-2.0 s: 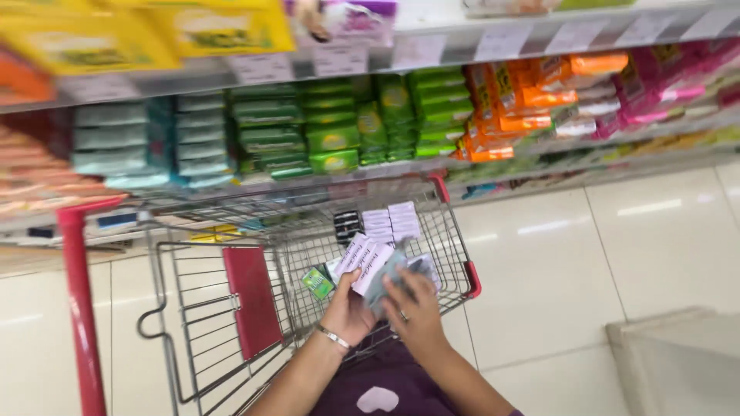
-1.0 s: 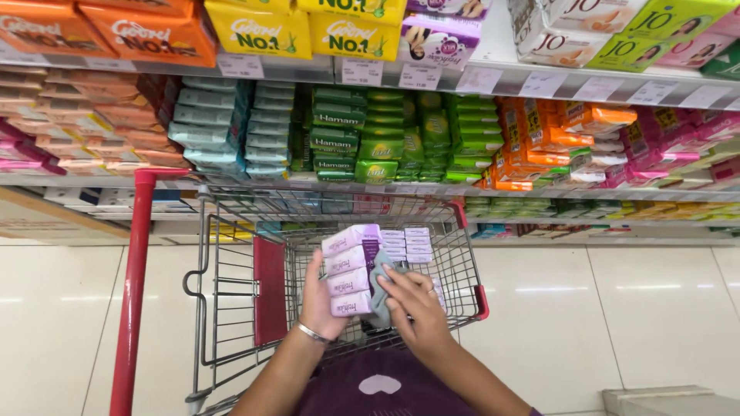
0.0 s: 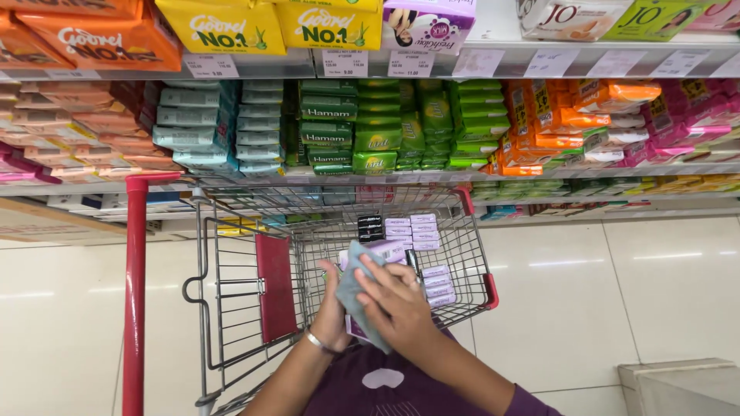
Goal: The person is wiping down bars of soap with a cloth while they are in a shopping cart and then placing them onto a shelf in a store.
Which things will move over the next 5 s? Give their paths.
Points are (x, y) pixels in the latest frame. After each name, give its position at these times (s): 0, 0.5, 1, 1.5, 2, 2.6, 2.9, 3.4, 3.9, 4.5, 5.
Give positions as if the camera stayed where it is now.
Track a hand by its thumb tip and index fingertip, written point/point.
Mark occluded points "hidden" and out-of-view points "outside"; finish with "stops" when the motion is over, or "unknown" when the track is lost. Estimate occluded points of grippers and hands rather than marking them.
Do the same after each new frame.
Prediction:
grey cleaning cloth: (360, 295) (368, 300) (368, 310) (374, 294) (363, 301) (369, 283) (367, 282) (375, 296) (363, 272) (378, 271) (379, 281)
lavender FreshGlow soap multipack: (372, 275) (369, 269) (351, 271) (346, 294) (342, 285) (343, 285) (350, 294) (350, 307) (344, 295) (358, 301) (372, 324)
left hand: (348, 260)/(376, 266) (322, 260)/(382, 258) (303, 257)/(356, 245) (304, 264)/(357, 254) (319, 270)/(330, 249) (319, 264)/(344, 250) (330, 272)/(359, 268) (312, 276)/(366, 268) (318, 266)/(364, 258) (329, 273)/(355, 256) (387, 332)/(380, 275)
right hand: (359, 299)/(357, 274) (361, 319)/(353, 301) (374, 323)/(361, 304) (379, 289)/(375, 262) (370, 311)/(366, 279) (376, 274)/(370, 235) (378, 286)/(368, 247) (376, 270)/(365, 246) (373, 276)/(374, 240) (383, 272)/(375, 238) (398, 278)/(370, 272)

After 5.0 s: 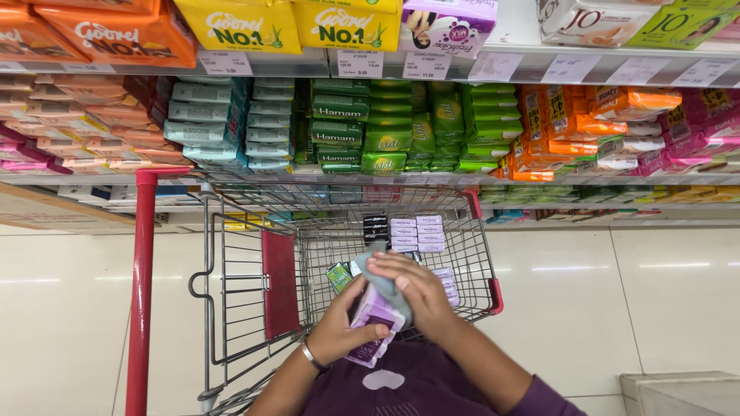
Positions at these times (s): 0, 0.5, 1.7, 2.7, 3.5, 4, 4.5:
grey cleaning cloth: (383, 281) (390, 263) (373, 253) (372, 280) (366, 283) (373, 265) (367, 291)
lavender FreshGlow soap multipack: (375, 324) (360, 292) (356, 279) (347, 274) (349, 263) (361, 260) (352, 270)
left hand: (390, 333)/(384, 275) (308, 261)/(369, 253) (332, 258)/(370, 250) (322, 256)/(359, 253) (323, 261)/(355, 251) (338, 269)/(366, 257) (326, 268)/(368, 260)
right hand: (402, 279)/(374, 271) (396, 277)/(376, 244) (384, 265)/(389, 230) (375, 307)/(366, 279) (372, 310)/(355, 303) (384, 294)/(373, 270) (368, 318)/(354, 292)

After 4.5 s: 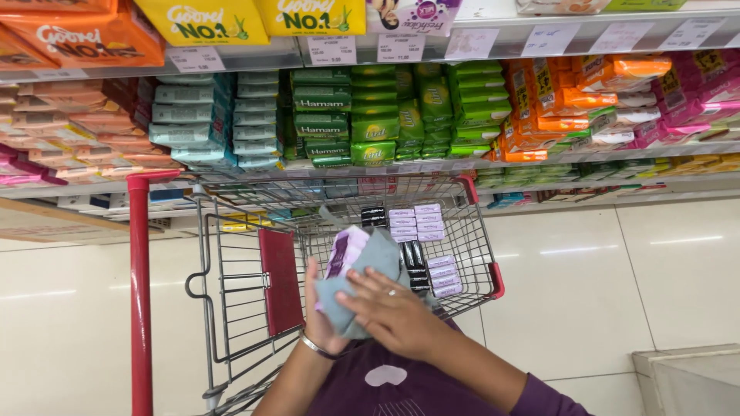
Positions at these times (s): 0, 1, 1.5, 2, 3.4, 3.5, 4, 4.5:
grey cleaning cloth: (363, 283) (410, 267) (491, 265) (452, 263) hidden hidden hidden hidden
lavender FreshGlow soap multipack: (347, 263) (389, 271) (459, 269) (493, 272) outside outside outside outside
left hand: (321, 262)/(362, 252) (376, 256)/(397, 254) (454, 248)/(472, 259) (489, 256)/(502, 268) (431, 71)/outside (422, 58)/outside (418, 13)/outside outside
right hand: (364, 310)/(348, 284) (416, 245)/(413, 238) (516, 253)/(514, 245) (507, 287)/(514, 279) (424, 82)/outside (419, 73)/outside (415, 37)/outside outside

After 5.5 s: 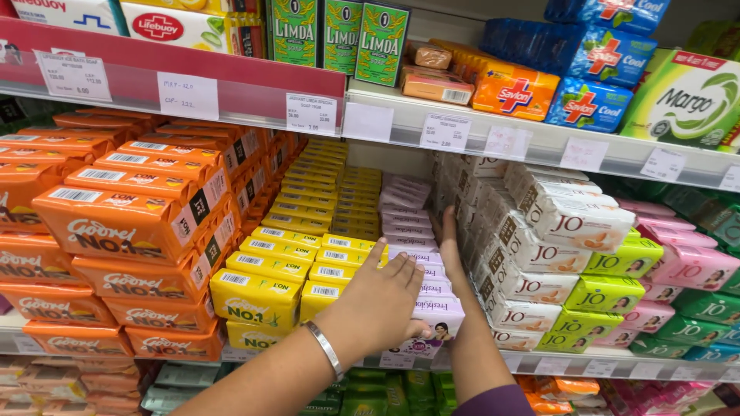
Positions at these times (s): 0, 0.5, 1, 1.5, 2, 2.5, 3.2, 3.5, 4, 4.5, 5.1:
lavender FreshGlow soap multipack: (425, 295) (424, 290) (421, 292) (417, 295) (418, 301) (419, 285) (408, 247) (411, 253) hidden hidden hidden
left hand: (431, 335)/(416, 266) (419, 329)/(413, 269) (417, 314)/(413, 264) (418, 364)/(422, 303) (428, 374)/(426, 326) (428, 335)/(424, 297) (421, 287)/(413, 255) (441, 334)/(433, 295) outside outside outside
right hand: (456, 208)/(427, 213) (443, 189)/(433, 184) (440, 192)/(416, 196) (433, 338)/(449, 299) (431, 350)/(433, 321) (430, 310)/(432, 292) (420, 263)/(421, 248) (443, 308)/(431, 280) outside outside outside

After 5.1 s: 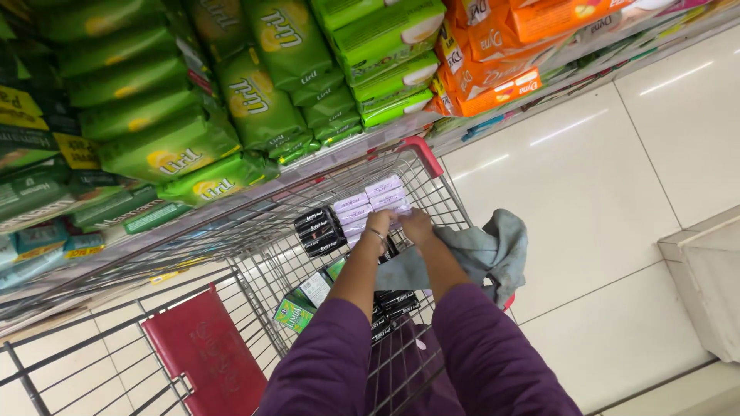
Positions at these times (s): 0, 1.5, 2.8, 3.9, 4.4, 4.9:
grey cleaning cloth: (480, 254) (480, 254) (430, 257) (351, 279) (346, 311) (384, 349)
lavender FreshGlow soap multipack: (390, 200) (373, 206) outside outside hidden hidden
left hand: (396, 215)/(398, 215) (364, 207)/(375, 216) (302, 287)/(339, 285) (271, 320)/(301, 291) (267, 335)/(305, 296) (266, 373)/(274, 298)
right hand: (401, 215)/(410, 212) (379, 213)/(397, 210) (456, 251)/(455, 228) (330, 360)/(350, 297) outside outside/(335, 411)

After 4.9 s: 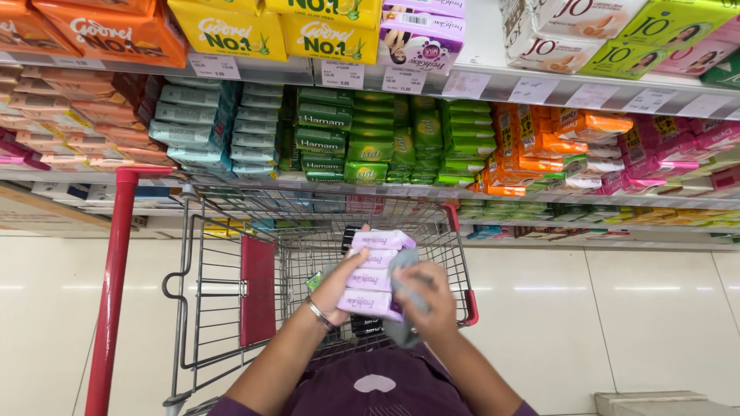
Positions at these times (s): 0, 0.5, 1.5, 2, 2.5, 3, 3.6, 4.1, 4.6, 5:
grey cleaning cloth: (405, 295) (428, 258) (395, 293) (412, 284) (405, 290) (386, 302) (395, 301) (393, 285) (389, 287) (398, 277)
lavender FreshGlow soap multipack: (375, 274) (385, 299) (368, 277) (371, 289) (371, 303) (350, 292) (366, 288) (371, 274) (369, 281) (370, 266)
left hand: (366, 250)/(370, 227) (374, 267)/(389, 251) (340, 249)/(383, 250) (373, 301)/(376, 267) (377, 335)/(380, 269) (323, 262)/(357, 263) (342, 265)/(372, 273) (351, 262)/(374, 260) (355, 272)/(375, 271) (348, 257)/(384, 260)
right hand: (398, 296)/(398, 275) (422, 257)/(421, 240) (363, 315)/(362, 289) (398, 273)/(405, 248) (380, 324)/(373, 296) (379, 310)/(378, 280) (383, 316)/(378, 287) (377, 308)/(378, 282) (381, 300)/(384, 276) (373, 317)/(374, 289)

